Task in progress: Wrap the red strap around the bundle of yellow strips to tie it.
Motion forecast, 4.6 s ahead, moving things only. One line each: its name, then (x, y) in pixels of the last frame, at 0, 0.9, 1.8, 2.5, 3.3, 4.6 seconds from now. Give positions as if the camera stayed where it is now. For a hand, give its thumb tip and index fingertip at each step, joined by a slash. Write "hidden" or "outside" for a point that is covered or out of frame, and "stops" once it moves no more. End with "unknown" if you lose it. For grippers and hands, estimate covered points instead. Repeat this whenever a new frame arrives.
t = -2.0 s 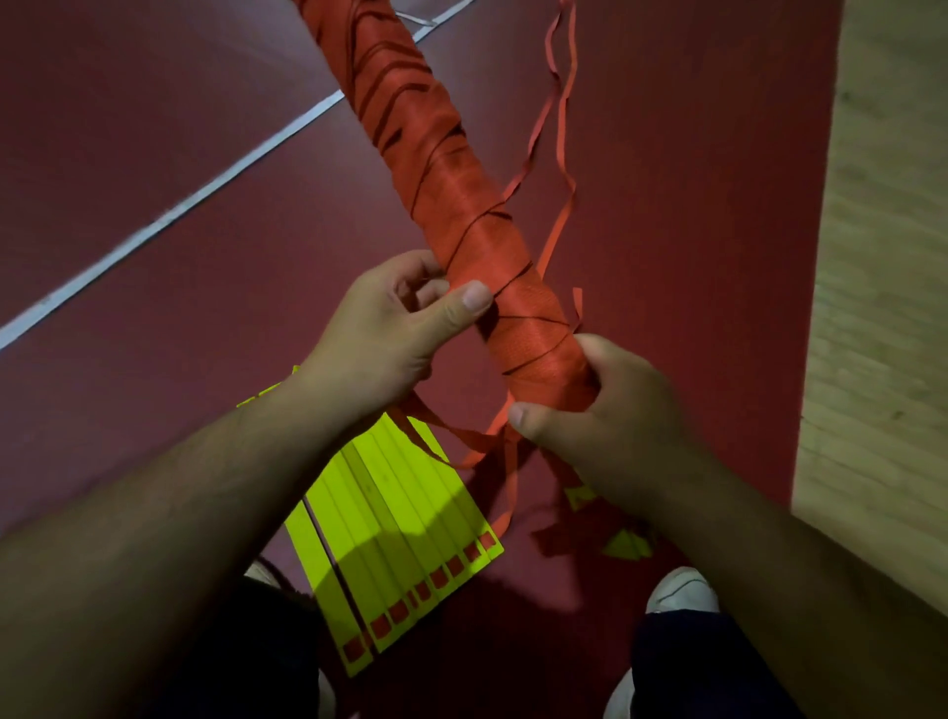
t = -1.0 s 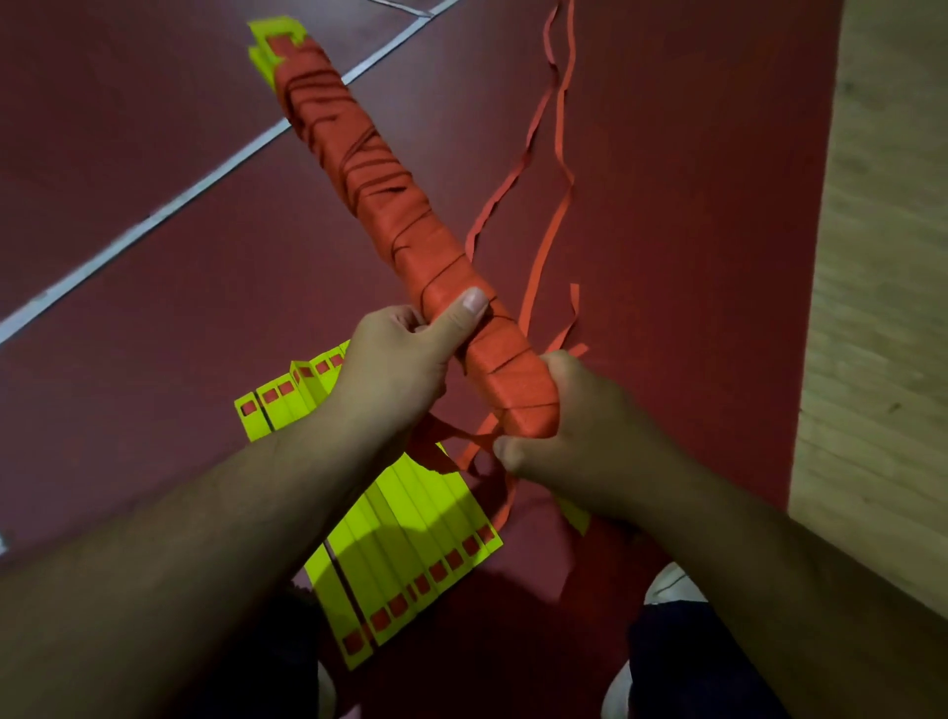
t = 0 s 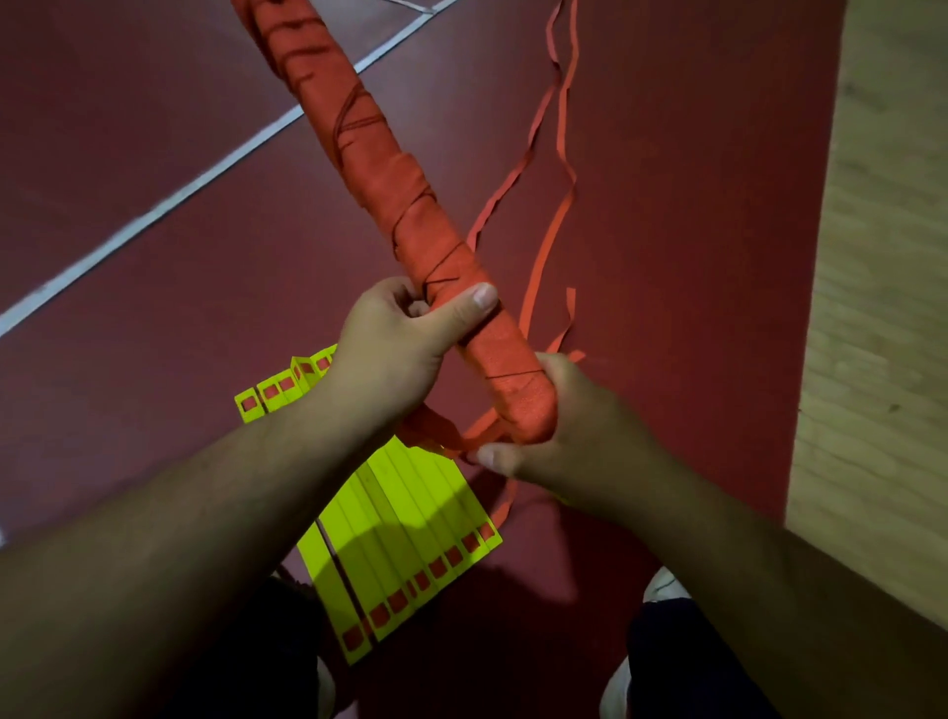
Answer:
yellow strip bundle wrapped in red strap: (425, 237) (422, 205) (443, 208) (456, 195) stops
left hand: (489, 284)/(443, 325) (480, 251)/(458, 283) (486, 264)/(450, 301) (484, 246)/(477, 293) (481, 249)/(474, 283) (500, 246)/(491, 268)
right hand: (479, 454)/(504, 363) (498, 413)/(528, 331) (494, 415)/(524, 401) (516, 382)/(549, 362) (521, 404)/(543, 383) (520, 426)/(522, 414)

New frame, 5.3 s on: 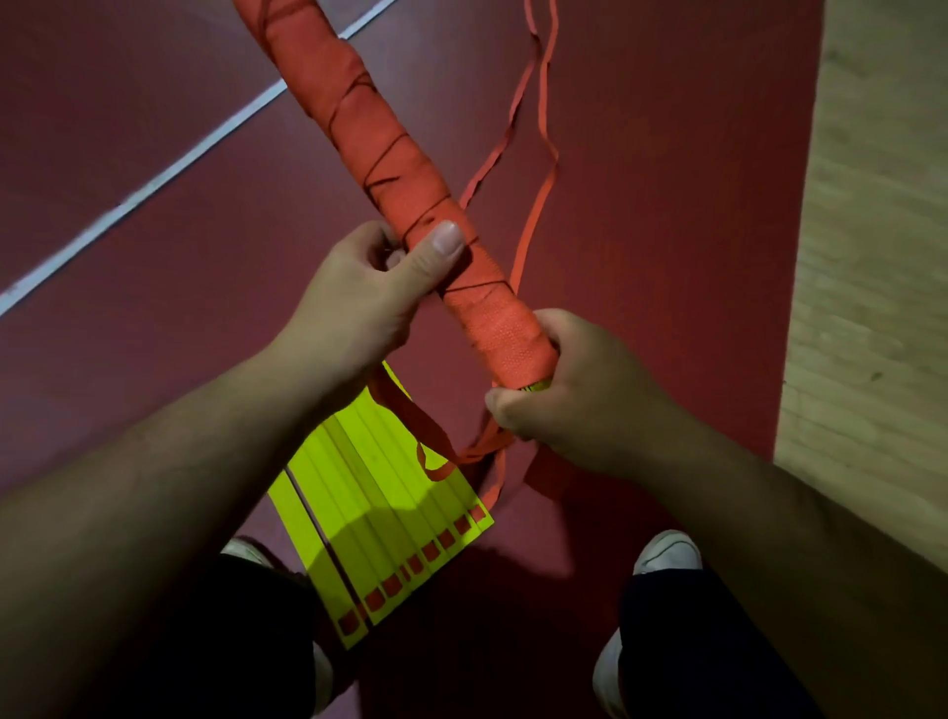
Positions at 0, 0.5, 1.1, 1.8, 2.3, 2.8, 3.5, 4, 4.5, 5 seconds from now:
yellow strip bundle wrapped in red strap: (397, 175) (396, 160) (402, 165) (436, 164) (397, 177) (402, 170) (445, 207) (633, 284) (625, 298) (621, 301)
left hand: (453, 218)/(432, 258) (476, 237)/(445, 245) (451, 243)/(443, 277) (452, 246)/(453, 239) (463, 252)/(431, 283) (476, 244)/(430, 293) (508, 371)/(486, 348) (581, 488)/(560, 438) (570, 521)/(512, 484) (574, 504)/(532, 450)
right hand: (487, 389)/(505, 356) (473, 399)/(493, 350) (471, 401)/(494, 374) (493, 379)/(510, 350) (469, 398)/(492, 360) (472, 387)/(491, 354) (565, 258)/(554, 297) (568, 272)/(595, 284) (588, 260)/(598, 281) (556, 281)/(572, 285)

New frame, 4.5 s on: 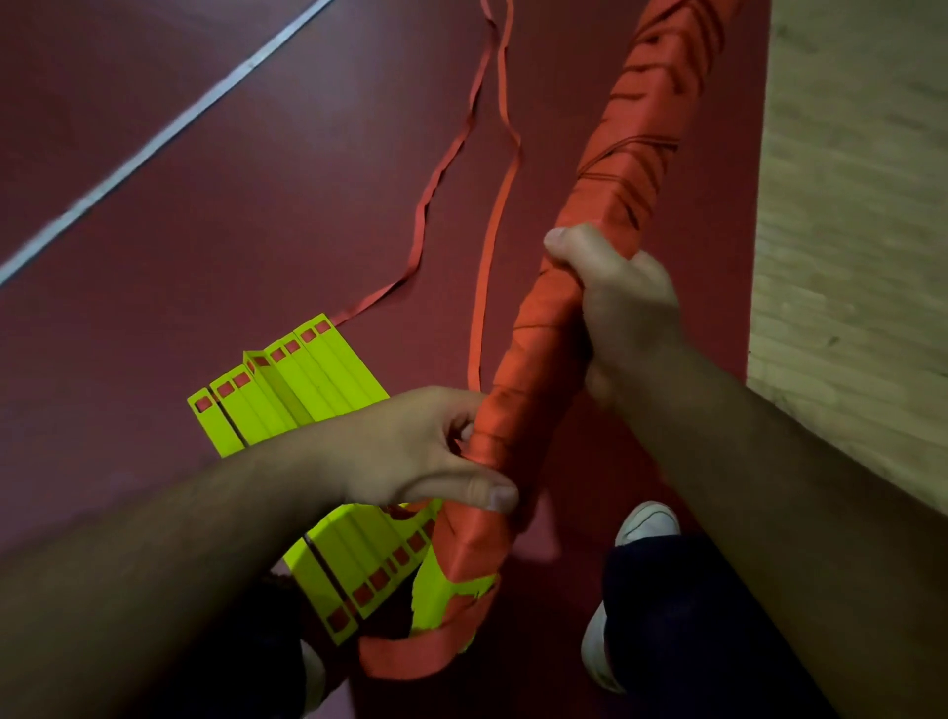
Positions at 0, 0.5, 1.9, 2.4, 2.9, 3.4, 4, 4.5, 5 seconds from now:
yellow strip bundle wrapped in red strap: (575, 274) (572, 278) (587, 266) (567, 285) (582, 275) (565, 269) (576, 270) (571, 292) (509, 275)
left hand: (532, 495)/(480, 466) (537, 480)/(497, 431) (531, 435)/(513, 443) (548, 460)/(485, 415) (491, 460)/(516, 395) (528, 470)/(490, 409) (499, 477)/(477, 449) (517, 478)/(483, 463) (488, 415)/(436, 402)
right hand: (537, 239)/(548, 259) (509, 262)/(526, 266) (582, 194)/(532, 233) (521, 224)/(529, 259) (548, 235)/(557, 242) (543, 215)/(533, 235) (564, 215)/(530, 244) (558, 238)/(551, 270) (547, 312)/(564, 208)

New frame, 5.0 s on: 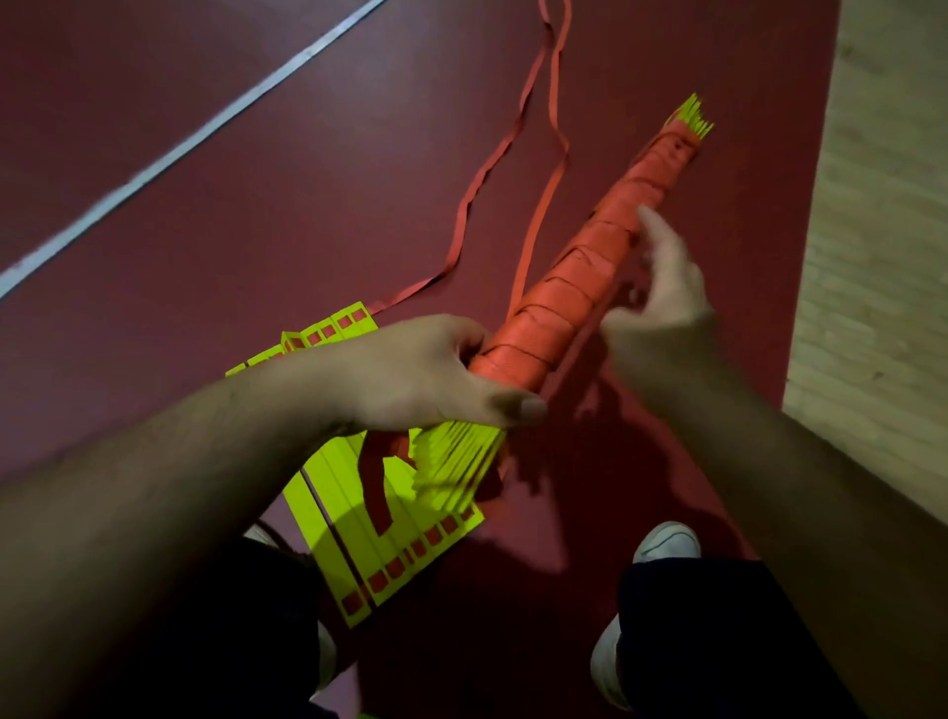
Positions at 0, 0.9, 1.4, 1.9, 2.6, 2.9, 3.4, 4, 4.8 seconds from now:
yellow strip bundle wrapped in red strap: (581, 279) (577, 341) (554, 340) (510, 359) (526, 349) (516, 341) (533, 334) (508, 348) (543, 333)
left hand: (550, 416)/(490, 399) (423, 195)/(480, 250) unknown
right hand: (604, 319)/(631, 216) (529, 371)/(564, 345) (502, 368)/(552, 337) (495, 418)/(494, 343) (489, 389)/(528, 352) (493, 415)/(507, 343) (505, 372)/(544, 319) (490, 431)/(498, 391) (523, 363)/(549, 320)

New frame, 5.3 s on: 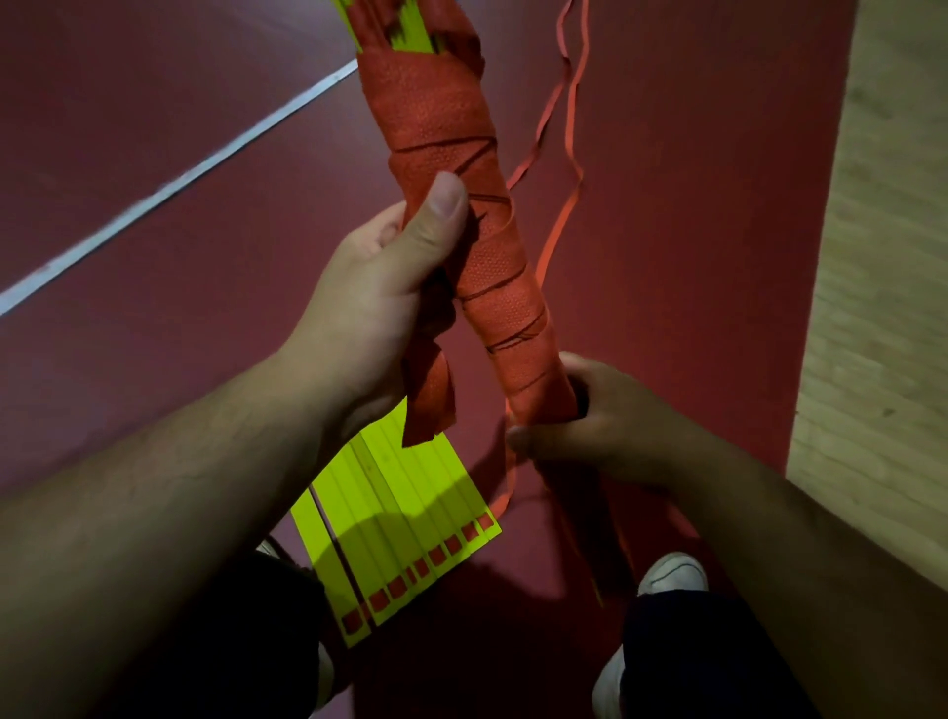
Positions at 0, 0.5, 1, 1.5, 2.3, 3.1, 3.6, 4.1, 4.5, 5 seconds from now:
yellow strip bundle wrapped in red strap: (533, 378) (562, 363) (547, 369) (524, 391) (527, 382) (557, 345) (542, 351) (530, 362) (545, 363) (550, 358)
left hand: (481, 166)/(469, 201) (477, 222)/(465, 272) (456, 209)/(439, 276) (393, 146)/(411, 245) (492, 187)/(475, 234) (474, 198)/(430, 275) (450, 182)/(438, 263) (436, 196)/(429, 276) (445, 206)/(443, 271) (482, 216)/(508, 264)
right hand: (506, 442)/(513, 402) (524, 405)/(560, 372) (514, 420)/(545, 361) (504, 479)/(498, 455) (505, 445)/(519, 404) (537, 384)/(577, 337) (518, 419)/(550, 385) (508, 428)/(530, 373) (517, 424)/(545, 407) (523, 409)/(564, 371)

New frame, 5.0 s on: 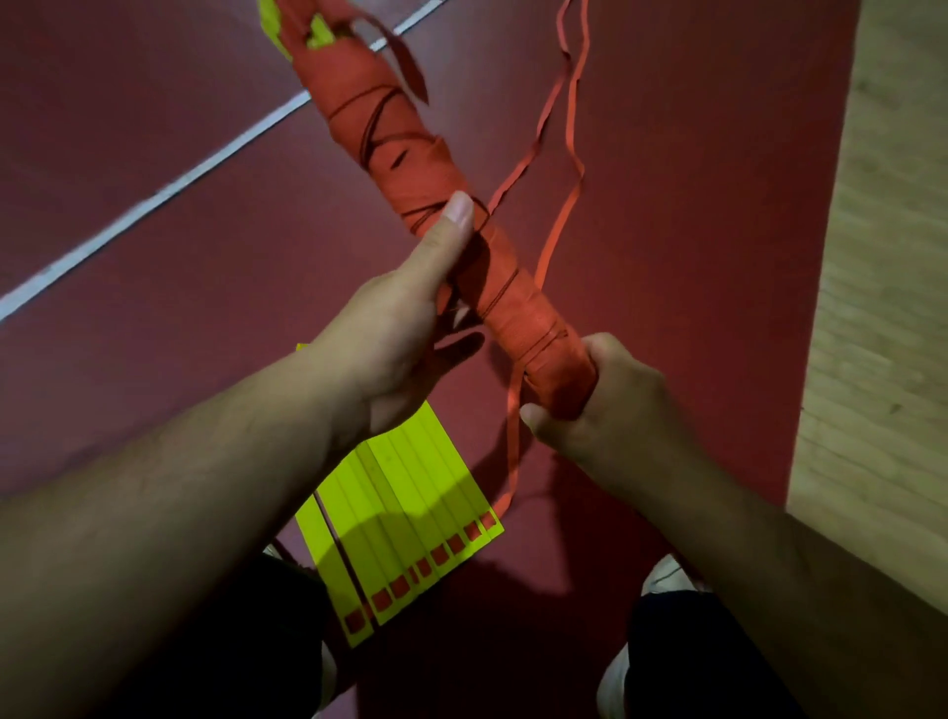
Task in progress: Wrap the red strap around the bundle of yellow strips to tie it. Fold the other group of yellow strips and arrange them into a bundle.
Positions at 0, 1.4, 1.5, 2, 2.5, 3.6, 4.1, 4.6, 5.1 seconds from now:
yellow strip bundle wrapped in red strap: (548, 356) (515, 431) (510, 457) (514, 379) (523, 375) (614, 407) (612, 431) (613, 435) (603, 435)
left hand: (476, 212)/(505, 261) (504, 475)/(502, 429) (506, 499)/(507, 451) (517, 441)/(547, 353) (527, 417)/(536, 369) (497, 412)/(514, 372) (489, 447)/(498, 415) (480, 467)/(486, 431) (405, 472)/(390, 461)
right hand: (521, 409)/(563, 369) (539, 459)/(528, 377) (549, 519)/(549, 419) (563, 485)/(581, 457) (553, 482)/(562, 366) (580, 446)/(630, 413) (586, 481)/(628, 455) (585, 496)/(631, 473) (488, 481)/(495, 467)

